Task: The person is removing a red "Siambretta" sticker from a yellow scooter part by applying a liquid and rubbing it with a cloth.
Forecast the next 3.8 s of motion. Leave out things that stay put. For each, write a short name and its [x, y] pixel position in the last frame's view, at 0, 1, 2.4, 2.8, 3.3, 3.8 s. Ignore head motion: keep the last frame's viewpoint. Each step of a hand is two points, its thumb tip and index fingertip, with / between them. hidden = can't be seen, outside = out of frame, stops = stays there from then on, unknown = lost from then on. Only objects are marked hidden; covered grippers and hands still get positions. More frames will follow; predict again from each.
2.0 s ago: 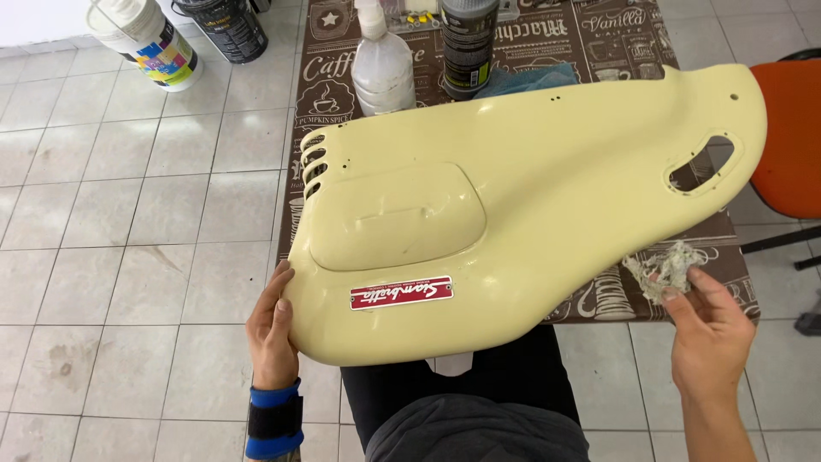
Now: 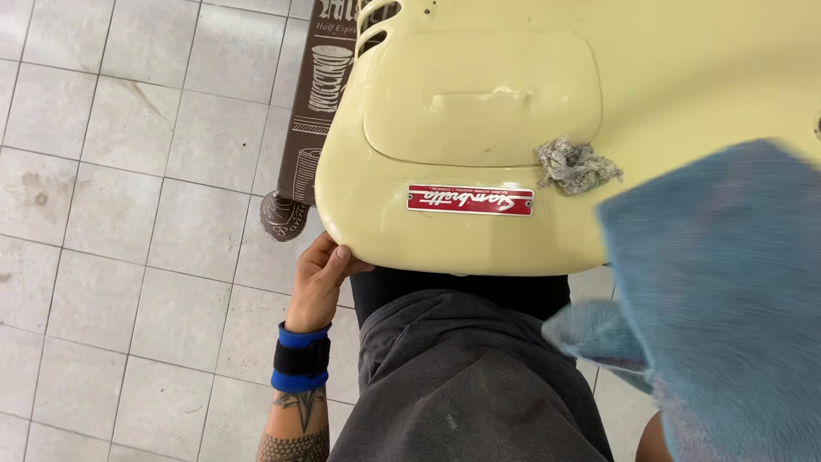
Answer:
blue microfiber cloth: [712, 302] [522, 236] [360, 203] [531, 258] [486, 238] [420, 249]
left hand: [343, 244]/[360, 233] [339, 242]/[351, 234] [257, 254]/[353, 224] [255, 261]/[349, 223] [258, 262]/[350, 225] [261, 266]/[350, 226]
right hand: [720, 422]/[750, 402] [480, 298]/[468, 249] [331, 250]/[310, 207] [508, 303]/[484, 281] [457, 298]/[451, 251] [414, 296]/[388, 280]

